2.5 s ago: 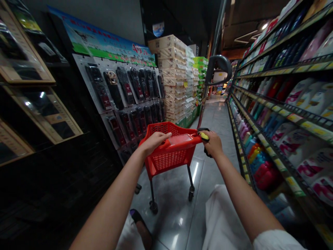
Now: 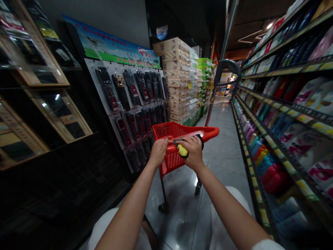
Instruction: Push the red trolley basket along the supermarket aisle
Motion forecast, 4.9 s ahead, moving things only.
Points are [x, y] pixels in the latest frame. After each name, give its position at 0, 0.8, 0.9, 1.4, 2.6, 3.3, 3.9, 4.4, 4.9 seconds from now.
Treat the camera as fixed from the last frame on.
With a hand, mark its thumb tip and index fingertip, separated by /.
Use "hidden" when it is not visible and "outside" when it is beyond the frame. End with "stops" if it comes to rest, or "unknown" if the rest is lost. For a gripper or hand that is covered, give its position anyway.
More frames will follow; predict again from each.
red plastic shopping trolley: [176, 144] [177, 143] [177, 143] [179, 142] [179, 138] [175, 143] stops
grey and yellow cleaning cloth: [186, 147] [198, 142] [189, 150] [204, 141] [192, 151] [201, 141] [210, 145] [214, 139] [211, 151]
left hand: [168, 138]/[174, 144] [173, 136]/[181, 142] [174, 135]/[183, 141] [175, 135]/[182, 141] [181, 135]/[189, 139] [179, 144]/[182, 142] [187, 148]/[186, 145] [190, 149]/[188, 145] [190, 145]/[192, 144]
right hand: [182, 147]/[178, 141] [194, 143]/[192, 136] [184, 151]/[183, 143] [205, 138]/[207, 130] [189, 153]/[186, 142] [194, 137]/[191, 138] [203, 139]/[202, 139] [207, 133]/[206, 134] [206, 147]/[203, 143]

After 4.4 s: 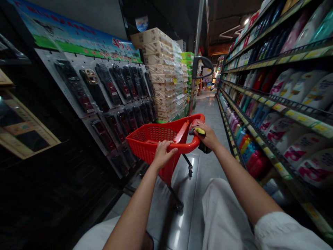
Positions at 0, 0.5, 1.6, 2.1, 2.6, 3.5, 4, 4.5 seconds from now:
red plastic shopping trolley: [161, 144] [162, 145] [161, 147] [163, 145] [166, 143] [168, 144] [172, 146] [171, 148]
grey and yellow cleaning cloth: [201, 136] [199, 149] [189, 150] [206, 143] [208, 142] [207, 137] [217, 135] [223, 136]
left hand: [177, 149]/[175, 145] [177, 145]/[180, 143] [159, 137]/[172, 136] [172, 136]/[184, 139] [178, 137]/[187, 138] [177, 145]/[179, 143] [185, 149]/[187, 144] [188, 153]/[189, 145]
right hand: [194, 131]/[192, 131] [193, 146]/[189, 141] [171, 154]/[168, 152] [206, 138]/[204, 132] [207, 139]/[208, 131] [203, 139]/[199, 131] [218, 134]/[212, 128] [223, 135]/[215, 129]

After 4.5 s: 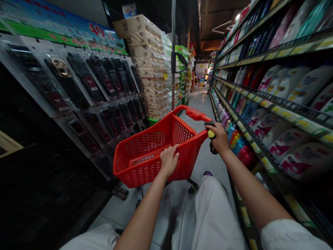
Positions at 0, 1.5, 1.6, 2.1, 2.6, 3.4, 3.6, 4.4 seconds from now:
red plastic shopping trolley: [159, 149] [165, 168] [165, 170] [164, 179] [156, 192] [147, 197] [147, 197] [147, 189]
grey and yellow cleaning cloth: [212, 135] [203, 144] [200, 144] [192, 155] [183, 159] [152, 159] [150, 157] [162, 141]
left hand: [177, 154]/[179, 145] [192, 187]/[194, 166] [195, 186]/[195, 165] [184, 172]/[184, 162] [173, 176]/[172, 166] [140, 167]/[148, 154] [146, 162]/[141, 152] [109, 159]/[101, 148]
right hand: [212, 134]/[204, 128] [201, 141]/[196, 135] [199, 141]/[192, 135] [191, 154]/[182, 149] [177, 151]/[171, 142] [154, 156]/[153, 143] [156, 154]/[157, 142] [161, 134]/[165, 128]

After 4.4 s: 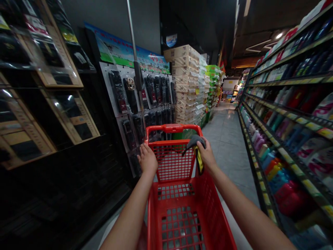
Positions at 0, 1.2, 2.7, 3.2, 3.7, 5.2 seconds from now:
red plastic shopping trolley: [180, 191] [188, 192] [189, 180] stops
grey and yellow cleaning cloth: [196, 149] [191, 143] [209, 127] [192, 123] [183, 127] [190, 131]
left hand: [150, 154]/[146, 144] [160, 157]/[161, 143] [168, 151]/[162, 142] [170, 152]/[164, 143] [169, 152]/[164, 144] [171, 151]/[166, 144]
right hand: [197, 142]/[200, 137] [195, 147]/[188, 140] [213, 131]/[212, 123] [190, 123]/[192, 119] [184, 129]/[179, 125] [192, 135]/[188, 134]

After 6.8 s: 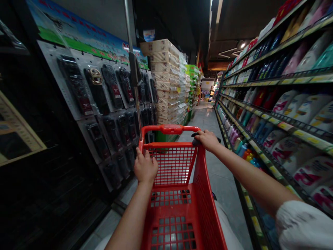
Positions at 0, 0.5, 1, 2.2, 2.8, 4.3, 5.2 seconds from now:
grey and yellow cleaning cloth: [199, 139] [180, 125] [157, 128] [161, 147] [174, 126] [162, 127] [165, 135]
left hand: [152, 158]/[147, 151] [149, 155]/[144, 148] [148, 157]/[144, 150] [145, 158]/[140, 151] [145, 159]/[142, 151] [145, 160]/[141, 151] [148, 159]/[142, 151]
right hand: [199, 138]/[195, 138] [184, 128]/[181, 125] [155, 128]/[153, 127] [163, 148]/[157, 144] [177, 128]/[173, 124] [161, 133]/[156, 130] [162, 141]/[157, 141]

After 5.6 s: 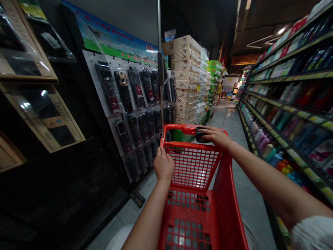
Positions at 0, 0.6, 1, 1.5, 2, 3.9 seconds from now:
grey and yellow cleaning cloth: [202, 135] [188, 126] [166, 132] [165, 135] [162, 146] [162, 141]
left hand: [166, 155]/[162, 147] [166, 154]/[162, 147] [164, 154]/[162, 147] [160, 152]/[159, 147] [155, 151]/[157, 147] unknown
right hand: [204, 139]/[198, 139] [186, 127]/[184, 125] [166, 133]/[161, 129] [168, 139]/[161, 132] [164, 150]/[158, 147] [163, 144]/[158, 142]

